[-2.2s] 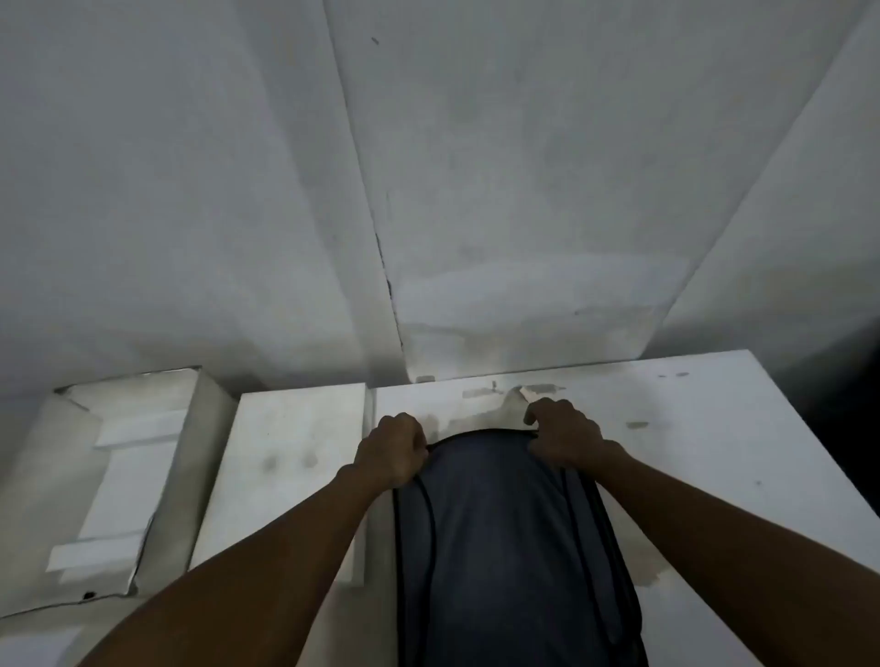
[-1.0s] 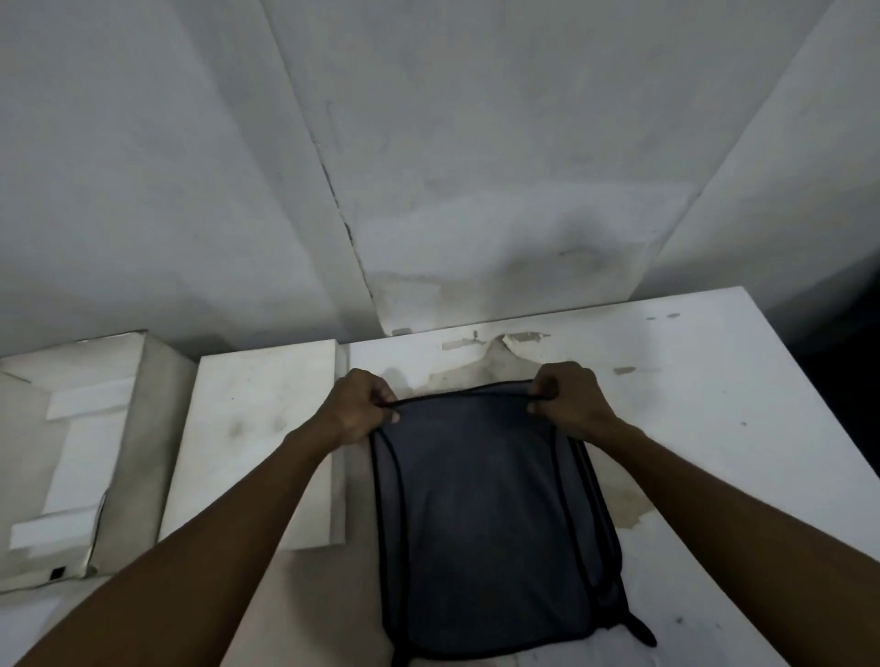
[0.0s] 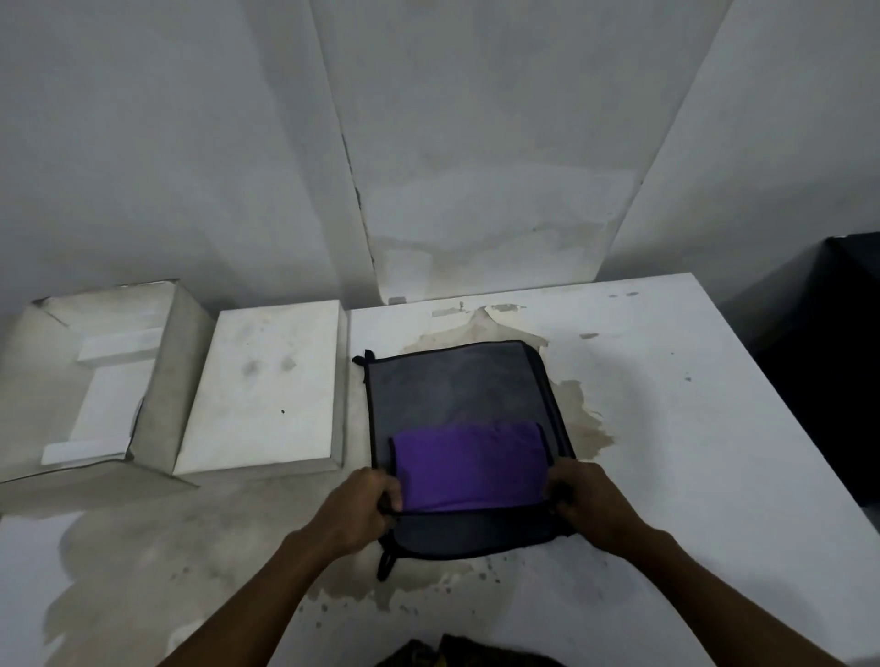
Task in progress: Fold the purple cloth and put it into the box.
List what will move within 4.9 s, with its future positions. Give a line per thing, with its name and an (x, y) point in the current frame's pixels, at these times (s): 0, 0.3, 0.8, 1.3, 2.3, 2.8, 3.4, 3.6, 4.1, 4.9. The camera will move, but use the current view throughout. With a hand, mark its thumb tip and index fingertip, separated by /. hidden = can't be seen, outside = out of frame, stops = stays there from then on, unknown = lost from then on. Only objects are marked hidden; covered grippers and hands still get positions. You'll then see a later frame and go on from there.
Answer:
purple and gray cloth: (470, 481) (469, 490) (470, 491) (467, 487) (471, 489) (474, 517) (475, 521) (470, 519) (485, 519) (490, 510)
left hand: (379, 520)/(394, 520) (386, 545)/(399, 542) (395, 475)/(397, 486) (382, 453)/(382, 452) (380, 480)/(379, 471) (373, 553)/(384, 552) (441, 521)/(455, 485) (438, 539)/(432, 479) (458, 517)/(465, 475) (497, 493)/(498, 475)
right hand: (562, 504)/(548, 504) (559, 533)/(551, 536) (547, 461)/(542, 462) (536, 433)/(545, 432) (547, 458)/(550, 450) (576, 528)/(569, 520) (505, 510)/(492, 479) (505, 514)/(505, 466) (508, 523)/(511, 464) (515, 476)/(496, 456)

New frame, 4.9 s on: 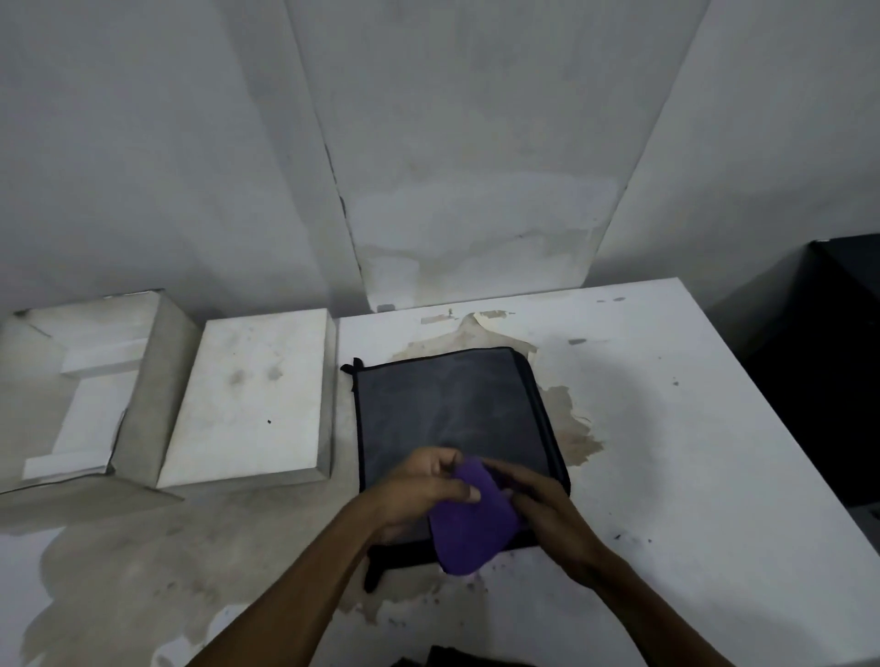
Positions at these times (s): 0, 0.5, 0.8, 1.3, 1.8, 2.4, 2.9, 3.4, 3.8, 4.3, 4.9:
purple and gray cloth: (474, 518) (440, 472) (357, 460) (93, 431) outside (41, 397) (87, 400) (99, 401) (82, 398) (85, 405) (85, 405)
left hand: (481, 501)/(482, 483) (435, 448)/(439, 404) (347, 438)/(321, 371) (66, 379)/(22, 336) outside outside outside outside outside outside (228, 418)/(232, 406)
right hand: (500, 483)/(481, 463) (443, 442)/(448, 384) (384, 435)/(375, 394) (115, 449)/(105, 398) outside (41, 376)/(49, 352) (71, 392)/(91, 380) (73, 414)/(118, 382) (49, 415)/(103, 376) (20, 390)/(35, 367) (305, 434)/(301, 426)

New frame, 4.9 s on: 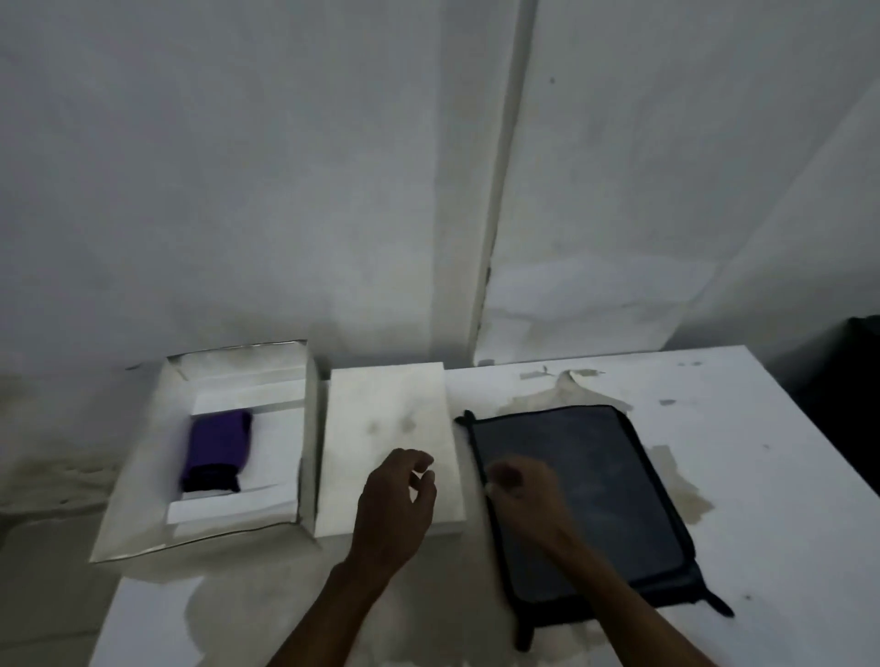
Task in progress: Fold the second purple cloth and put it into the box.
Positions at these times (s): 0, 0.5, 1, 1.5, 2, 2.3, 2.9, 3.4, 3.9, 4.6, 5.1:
purple and gray cloth: (588, 495) (588, 495) (561, 515) (565, 527) (572, 523) (566, 536) (565, 541) (565, 545) (569, 551) (575, 540) (569, 549)
left hand: (430, 472)/(433, 460) (519, 447)/(522, 441) (509, 429)/(500, 409) (507, 437)/(512, 429) (533, 493)/(539, 483) (542, 564)/(551, 558) (558, 603)/(552, 593) (579, 550)/(537, 488) (520, 509)/(516, 498) (507, 525)/(527, 514) (509, 571)/(524, 560)
right hand: (490, 488)/(484, 480) (597, 463)/(595, 460) (610, 415)/(604, 401) (619, 417)/(612, 409) (659, 468)/(656, 466) (697, 543)/(690, 538) (702, 568)/(697, 568) (624, 526)/(617, 473) (645, 493)/(638, 479) (696, 522)/(690, 507) (713, 575)/(695, 558)

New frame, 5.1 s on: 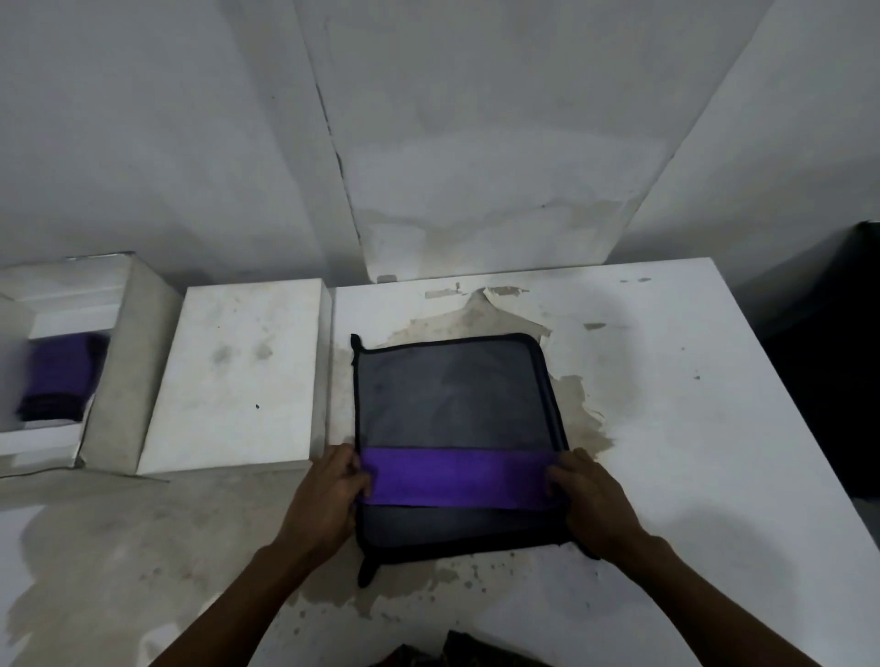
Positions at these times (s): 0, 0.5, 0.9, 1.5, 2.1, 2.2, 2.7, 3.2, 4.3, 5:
purple and gray cloth: (461, 479) (460, 478) (455, 479) (472, 481) (447, 493) (448, 495) (323, 483) (86, 462) (62, 368) (91, 357)
left hand: (349, 512)/(363, 502) (408, 480)/(415, 458) (442, 493)/(417, 434) (464, 467)/(465, 436) (479, 459)/(475, 430) (474, 449)/(471, 417) (333, 433)/(313, 371) (58, 403)/(33, 351) (32, 373)/(57, 364) (84, 357)/(84, 341)
right hand: (580, 519)/(559, 503) (508, 480)/(497, 451) (479, 484)/(496, 434) (490, 485)/(521, 430) (490, 510)/(492, 434) (469, 495)/(476, 428) (367, 442)/(336, 438) (95, 470)/(116, 410) (61, 397)/(81, 344) (121, 406)/(94, 349)

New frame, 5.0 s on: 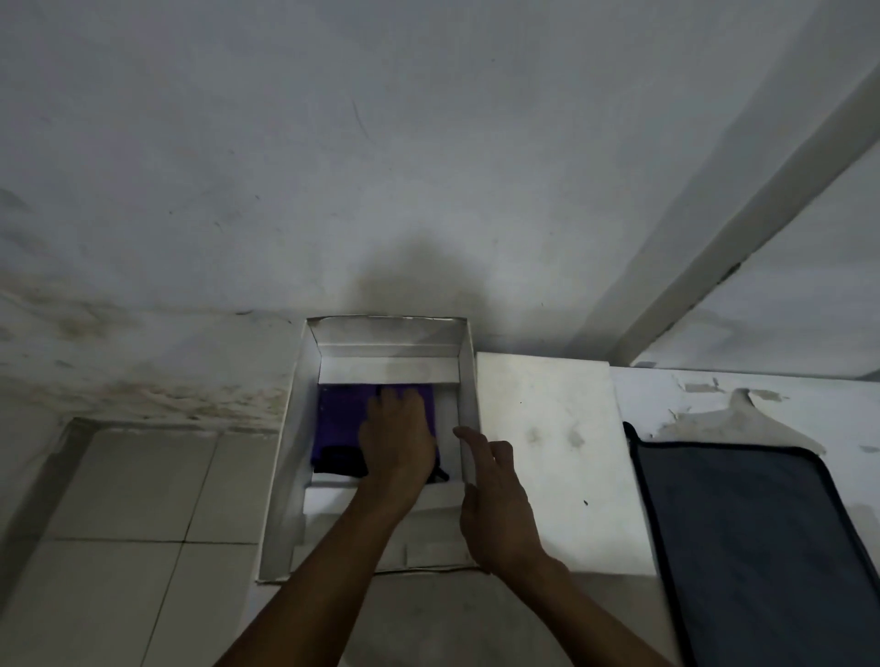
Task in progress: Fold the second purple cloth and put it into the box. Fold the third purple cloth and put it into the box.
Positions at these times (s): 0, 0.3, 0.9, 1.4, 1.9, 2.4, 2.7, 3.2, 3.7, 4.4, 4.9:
purple and gray cloth: (759, 553) (759, 553) (759, 553) (759, 553) (759, 553) (759, 553) (759, 553) (742, 565) (775, 580) (760, 616) (766, 624)
left hand: (414, 426)/(409, 407) (447, 467)/(440, 419) (449, 440)/(438, 397) (563, 467)/(566, 452) (746, 567)/(739, 557) (745, 551)/(728, 535) (723, 492)/(707, 483) (683, 472)/(676, 453) (731, 521)/(734, 519) outside outside
right hand: (474, 492)/(457, 428) (473, 491)/(454, 428) (459, 485)/(465, 424) (601, 554)/(615, 497) (792, 620)/(785, 567) (834, 560)/(825, 529) (817, 497)/(804, 473) (812, 475)/(806, 462) (866, 518)/(868, 511) outside outside

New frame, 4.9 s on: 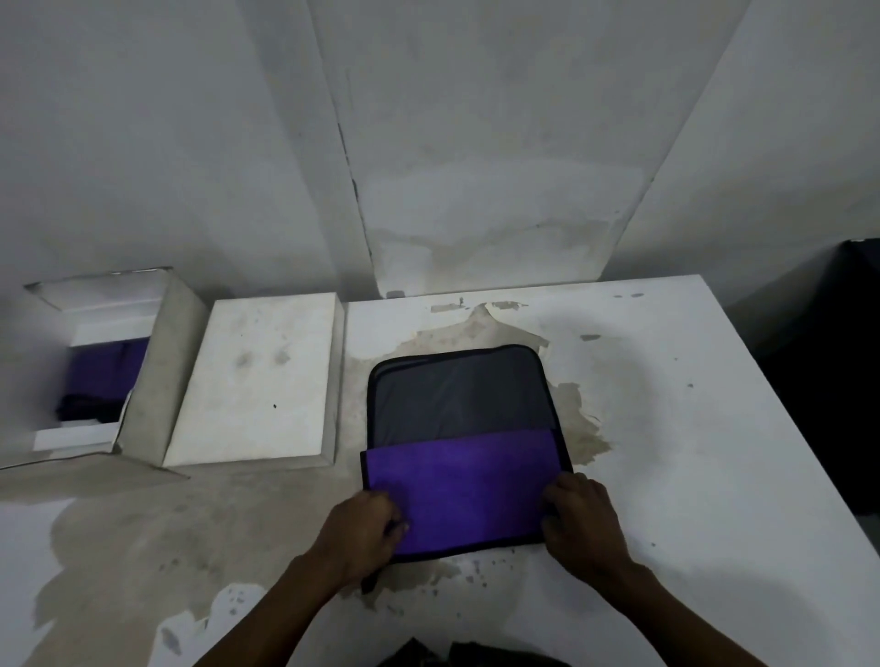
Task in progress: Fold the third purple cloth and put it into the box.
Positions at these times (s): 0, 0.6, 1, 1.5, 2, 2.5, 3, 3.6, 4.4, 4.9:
purple and gray cloth: (465, 492) (459, 493) (468, 495) (468, 444) (463, 467) (465, 479) (465, 475) (469, 479) (465, 471) (434, 438)
left hand: (411, 521)/(396, 538) (413, 490)/(406, 435) (397, 461)/(392, 432) (381, 411)/(383, 402) (363, 482)/(372, 470) (355, 520)/(372, 508) (439, 486)/(438, 444) (447, 481)/(453, 434) (484, 439)/(485, 430) (454, 393)/(429, 346)
right hand: (552, 536)/(543, 521) (500, 477)/(515, 425) (540, 455)/(532, 429) (545, 405)/(541, 395) (569, 482)/(558, 471) (574, 517)/(555, 496) (493, 470)/(502, 428) (497, 487)/(522, 433) (496, 476)/(486, 408) (475, 413)/(455, 388)

